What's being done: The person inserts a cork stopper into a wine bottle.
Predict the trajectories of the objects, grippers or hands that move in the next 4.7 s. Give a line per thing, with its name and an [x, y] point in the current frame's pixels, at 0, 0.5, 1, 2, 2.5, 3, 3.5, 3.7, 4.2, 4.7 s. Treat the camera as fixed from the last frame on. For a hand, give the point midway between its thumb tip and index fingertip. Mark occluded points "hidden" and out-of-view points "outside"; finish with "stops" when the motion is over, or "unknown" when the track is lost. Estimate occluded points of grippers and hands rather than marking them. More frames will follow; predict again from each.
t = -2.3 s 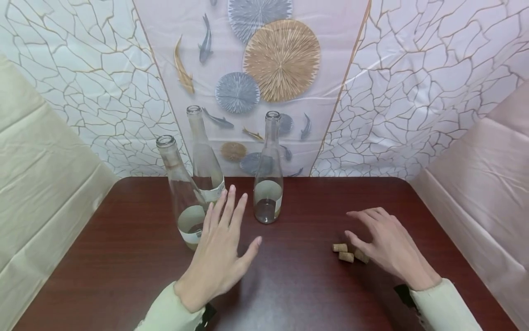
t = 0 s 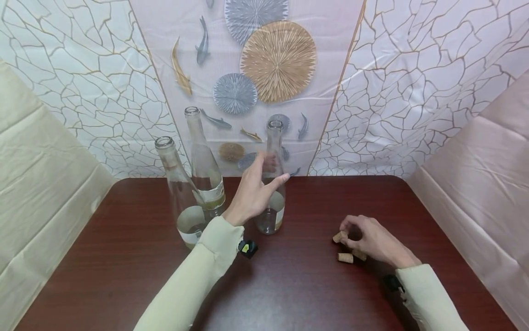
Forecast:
clear glass wine bottle: [272, 184] [276, 197] [279, 204] stops
tan cork stopper: [339, 237] [338, 237] [338, 238] [337, 226] [335, 200] [329, 179] [316, 152] [306, 141] [287, 136] [286, 139]
left hand: [288, 166] [293, 180] [297, 188] [290, 192] stops
right hand: [346, 237] [343, 237] [340, 236] [339, 227] [339, 203] [335, 183] [325, 154] [315, 143] [294, 137] [293, 143]

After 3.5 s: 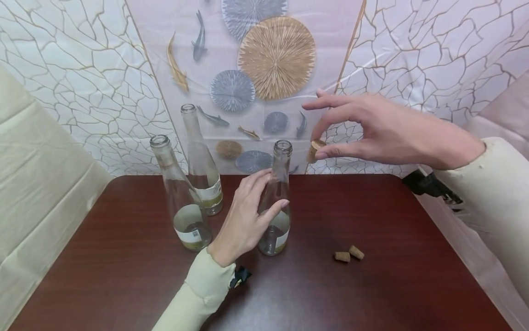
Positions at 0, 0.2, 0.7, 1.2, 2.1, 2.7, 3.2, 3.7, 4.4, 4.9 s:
clear glass wine bottle: [276, 203] [276, 203] [277, 204] [277, 204] [276, 204] [277, 204] [284, 197] [308, 178] [326, 165] [327, 164]
tan cork stopper: [315, 152] [304, 140] [285, 136] [284, 139] [282, 141] [286, 140] [294, 132] [326, 113] [348, 102] [346, 101]
right hand: [323, 154] [313, 143] [292, 136] [291, 142] [286, 138] [331, 160] [357, 224] [355, 245] stops

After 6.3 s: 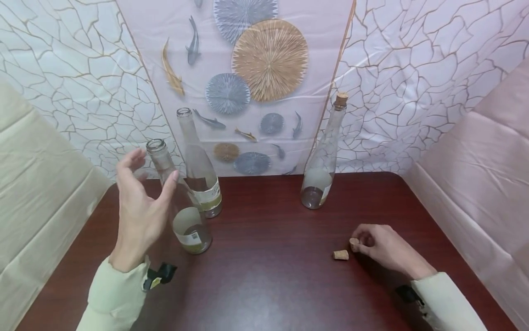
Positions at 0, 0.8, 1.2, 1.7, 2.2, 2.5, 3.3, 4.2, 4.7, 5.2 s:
clear glass wine bottle: [181, 201] [181, 202] [188, 204] [227, 207] [265, 216] [276, 224] stops
tan cork stopper: [355, 245] [355, 248] [355, 248] [356, 248] [354, 247] [354, 245] [356, 223] [326, 173] [296, 153] [282, 157]
left hand: [166, 163] [184, 179] [193, 181] [235, 186] [280, 196] [291, 204] [289, 205] [288, 202] stops
right hand: [355, 243] [359, 246] [358, 246] [360, 245] [357, 245] [358, 244] [360, 225] [334, 176] [313, 150] [289, 161]

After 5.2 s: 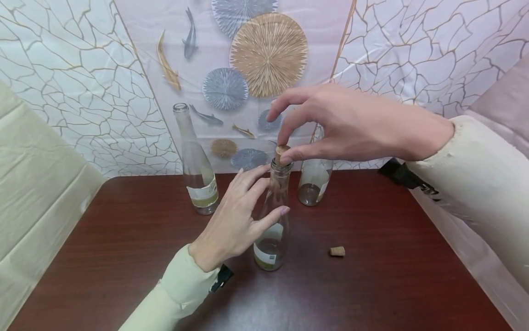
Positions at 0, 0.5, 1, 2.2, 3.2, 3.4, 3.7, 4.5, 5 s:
clear glass wine bottle: [273, 219] [272, 218] [272, 218] [273, 219] [273, 219] [273, 218] [273, 218] [276, 206] [277, 178]
tan cork stopper: [282, 154] [281, 156] [279, 155] [281, 156] [281, 156] [281, 156] [281, 156] [284, 145] [284, 113]
left hand: [287, 198] [287, 198] [286, 198] [288, 201] [288, 203] [288, 203] [288, 203] [290, 188] [290, 153]
right hand: [289, 158] [281, 156] [281, 160] [341, 195] [339, 248] [342, 250] [343, 248] [343, 243] [343, 242]

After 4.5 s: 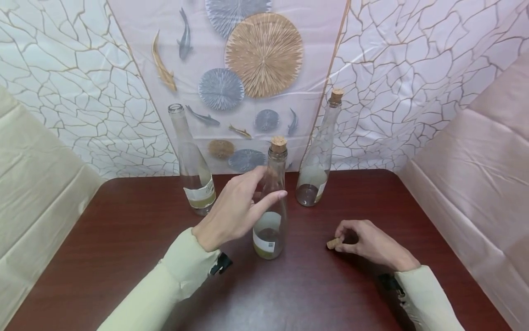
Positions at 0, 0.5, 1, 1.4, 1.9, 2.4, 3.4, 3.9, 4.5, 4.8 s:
clear glass wine bottle: [271, 207] [275, 178] [280, 164] [279, 157] stops
tan cork stopper: [279, 145] [279, 113] [280, 98] [281, 93] stops
tan cork stopper: [334, 243] [339, 246] [342, 247] [343, 247] [344, 246] [344, 247] [337, 247] [336, 247] [337, 248] [340, 247]
left hand: [285, 189] [286, 153] [290, 137] [290, 129] [290, 128] [279, 126] [182, 137] [198, 145] [202, 147] [206, 148]

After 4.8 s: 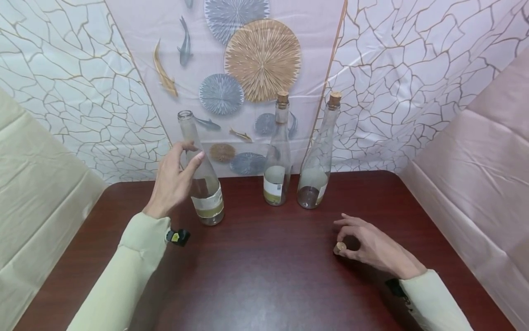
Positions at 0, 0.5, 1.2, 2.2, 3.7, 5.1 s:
clear glass wine bottle: [203, 175] [208, 181] [218, 190] [240, 204] [268, 216] [268, 217]
tan cork stopper: [340, 248] [341, 249] [343, 246] [350, 239] [348, 223] [338, 201]
left hand: [206, 152] [213, 160] [224, 171] [250, 185] [280, 198] [279, 200]
right hand: [344, 249] [346, 249] [347, 247] [355, 240] [354, 227] [344, 204]

